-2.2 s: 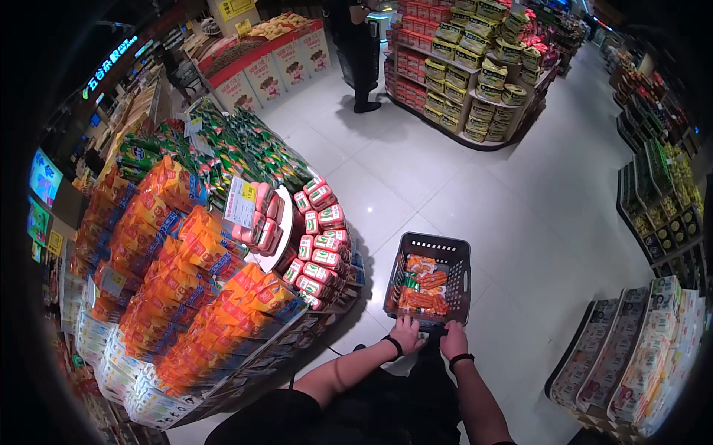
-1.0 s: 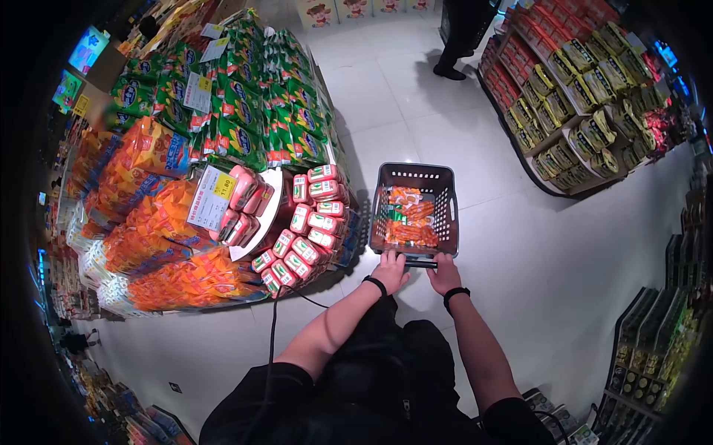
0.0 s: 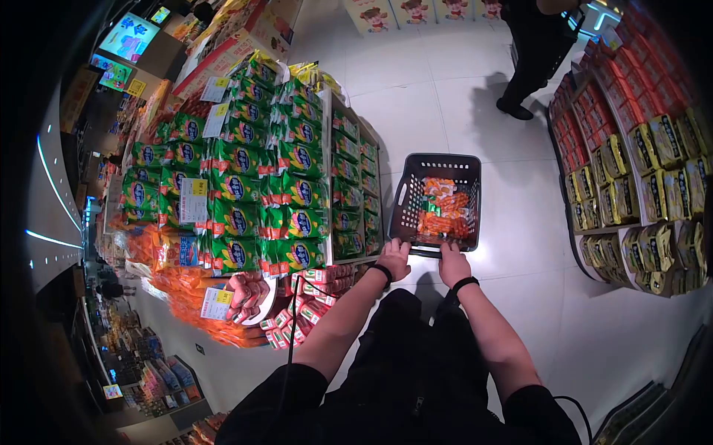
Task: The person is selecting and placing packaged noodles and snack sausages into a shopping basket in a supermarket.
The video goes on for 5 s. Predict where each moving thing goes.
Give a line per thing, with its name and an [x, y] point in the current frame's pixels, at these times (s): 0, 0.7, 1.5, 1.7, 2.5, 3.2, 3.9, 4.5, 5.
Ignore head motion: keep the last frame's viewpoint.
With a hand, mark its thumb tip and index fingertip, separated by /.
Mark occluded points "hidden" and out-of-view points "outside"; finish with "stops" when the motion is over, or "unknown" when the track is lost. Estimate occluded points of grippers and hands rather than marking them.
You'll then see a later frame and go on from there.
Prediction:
dark plastic wheeled shopping basket: [437, 204] [419, 131] [401, 75] [397, 66] [371, 49] [364, 38] [381, 65] stops
green corn sausage pack: [431, 206] [431, 206] [431, 206] [431, 206] [431, 206] [431, 206] [431, 206] [389, 93] [392, 96]
left hand: [408, 268]/[407, 246] [418, 177]/[413, 159] [399, 98]/[394, 88] [393, 84]/[389, 75] [379, 58]/[376, 54] [362, 56]/[362, 61] [381, 93]/[378, 91] [387, 93]/[384, 95] [390, 97]/[385, 98]
right hand: [442, 262]/[444, 249] [451, 161]/[446, 153] [426, 81]/[420, 77] [420, 69]/[414, 65] [398, 41]/[392, 40] [378, 23]/[382, 30] [386, 52]/[389, 57] stops

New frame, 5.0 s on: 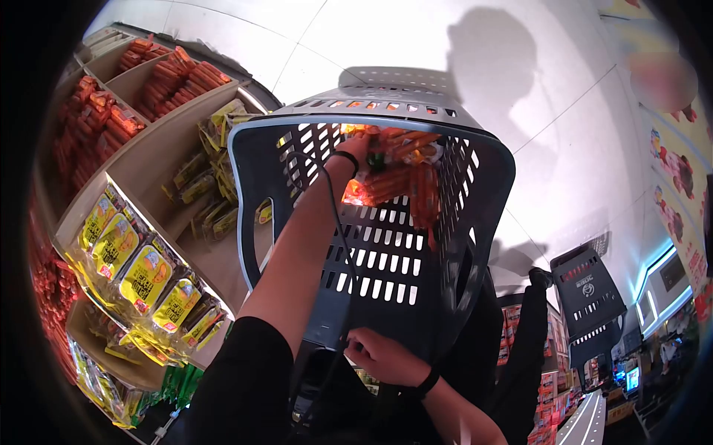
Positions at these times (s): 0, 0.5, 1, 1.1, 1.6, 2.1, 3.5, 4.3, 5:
dark plastic wheeled shopping basket: [371, 217] [370, 218] [364, 232] [360, 239] [359, 247] stops
green corn sausage pack: [375, 160] [374, 169] [364, 171] [365, 192] outside outside [169, 410] [164, 426] [165, 428]
green corn sausage pack: hidden hidden [359, 182] [356, 207] outside outside [210, 439] [216, 434] [218, 434]
left hand: [366, 171]/[366, 138] [367, 183]/[370, 156] [351, 187]/[355, 163] [342, 214]/[350, 189] outside outside [210, 442]/[205, 430] [214, 435]/[213, 427] [214, 435]/[214, 427]
right hand: [348, 353]/[347, 341] [351, 354]/[348, 340] [363, 339]/[361, 331] [373, 335]/[371, 327] outside outside [181, 404]/[167, 397] [175, 416]/[154, 413] [179, 418]/[160, 414]

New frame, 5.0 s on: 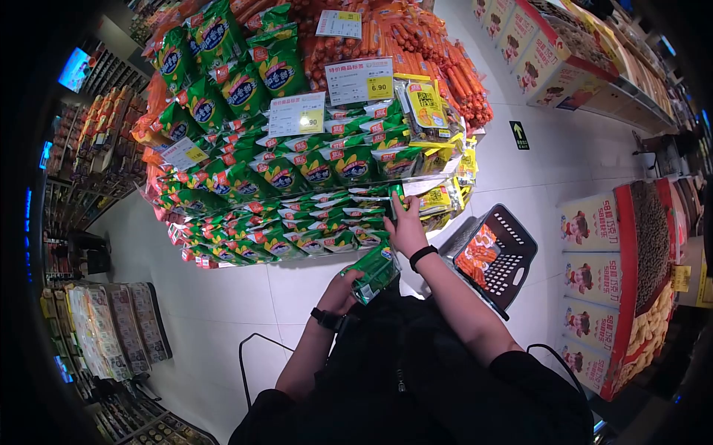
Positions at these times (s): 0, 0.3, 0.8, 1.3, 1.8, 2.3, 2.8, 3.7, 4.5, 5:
green corn sausage pack: [373, 274] [368, 273] [372, 269] [411, 256] [410, 246] [437, 247] [449, 255] [430, 221] [420, 205] [422, 205]
left hand: [360, 272]/[368, 266] [359, 274]/[368, 268] [361, 271]/[371, 265] [390, 248]/[404, 247] [394, 245]/[400, 242] [410, 242]/[416, 237] [420, 244]/[426, 246] [399, 231]/[398, 211] [409, 220]/[406, 198] [409, 219]/[405, 195]
right hand: [390, 218]/[395, 192] [396, 206]/[409, 205] [394, 212]/[407, 202] [435, 249]/[443, 242] [444, 236]/[446, 221] [464, 240]/[463, 229] [455, 258]/[472, 237] [407, 230]/[417, 211] [402, 218]/[410, 201] [404, 211]/[403, 204]

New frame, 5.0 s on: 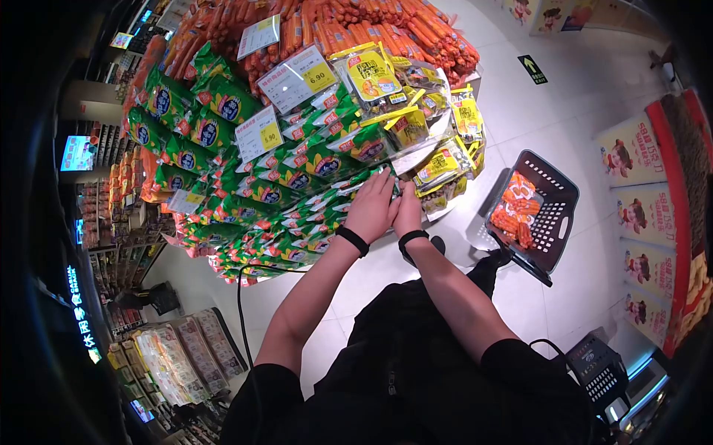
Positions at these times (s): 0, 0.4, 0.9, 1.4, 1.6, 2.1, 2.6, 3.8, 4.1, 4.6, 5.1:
dark plastic wheeled shopping basket: [529, 211] [529, 211] [529, 211] [529, 211] [529, 211] [529, 211] [546, 203] [550, 126] [545, 102] [537, 72] [529, 52]
left hand: [399, 201]/[390, 176] [402, 199]/[388, 176] [402, 190]/[384, 171] [397, 189]/[385, 171] [379, 215]/[376, 196] [410, 255]/[415, 244] [528, 250]/[529, 231] [548, 176]/[547, 155] [557, 147]/[554, 128] [560, 105]/[550, 90] [557, 81]/[541, 67]
right hand: [399, 191]/[399, 183] [400, 201]/[403, 187] [394, 190]/[390, 188] [390, 182]/[393, 185] [399, 188]/[403, 190] [512, 272]/[525, 256] [534, 261]/[539, 259] [558, 160]/[561, 165] [561, 129]/[566, 136] [559, 94]/[562, 97] [556, 69]/[556, 72]

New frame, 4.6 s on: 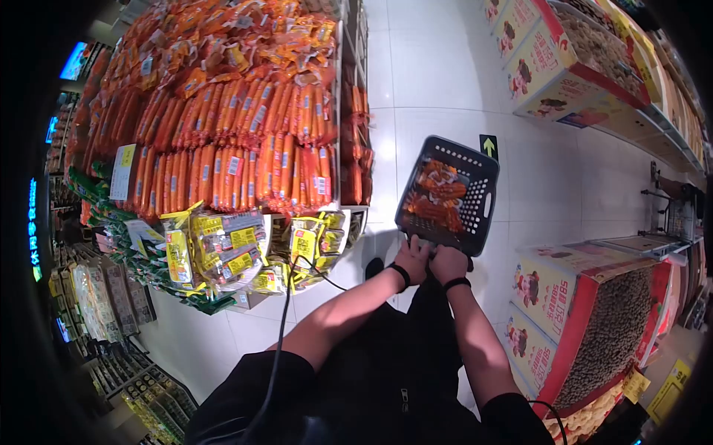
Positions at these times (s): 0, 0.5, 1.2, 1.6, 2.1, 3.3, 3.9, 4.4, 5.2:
dark plastic wheeled shopping basket: [448, 197] [468, 161] [449, 113] [417, 69] [396, 34] [394, 59] [389, 29] [390, 43] [374, 44]
bunch of orange and clear snack packets: hidden hidden hidden hidden [385, 27] [385, 60] outside outside [170, 21]
left hand: [421, 269]/[425, 245] [442, 239]/[437, 211] [440, 179]/[434, 156] [420, 123]/[412, 108] [387, 79]/[386, 69] [394, 59]/[385, 59] [396, 46]/[382, 57] [401, 45]/[396, 52] [371, 58]/[373, 65]
right hand: [433, 255]/[438, 256] [456, 221]/[456, 222] [451, 164]/[451, 166] [431, 111]/[433, 115] [397, 71]/[400, 79] [391, 76]/[395, 77] [399, 23]/[408, 26] outside [165, 18]/[161, 25]

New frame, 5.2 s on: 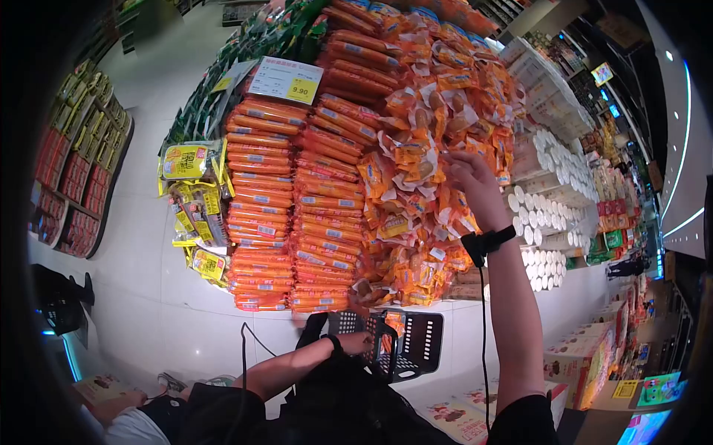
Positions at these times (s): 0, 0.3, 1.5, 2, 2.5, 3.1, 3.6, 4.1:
dark plastic wheeled shopping basket: [396, 343] [405, 342] [409, 349] [403, 347] stops
bunch of small yellow-orange snack packets: hidden hidden [431, 347] [431, 347] [431, 347] [427, 341] [477, 346] [496, 353]
left hand: [375, 347]/[372, 343] [386, 342]/[386, 337] [386, 327]/[390, 319] [390, 337]/[388, 333] [401, 327]/[399, 327] [411, 341]/[410, 340] [461, 364]/[459, 361] [479, 354]/[481, 348]
right hand: [456, 166]/[452, 156] [479, 280]/[473, 275] [409, 365]/[408, 362] [407, 357]/[406, 355] [405, 354]/[404, 352] [405, 350]/[404, 350] [445, 363]/[454, 359] [464, 371]/[472, 360]

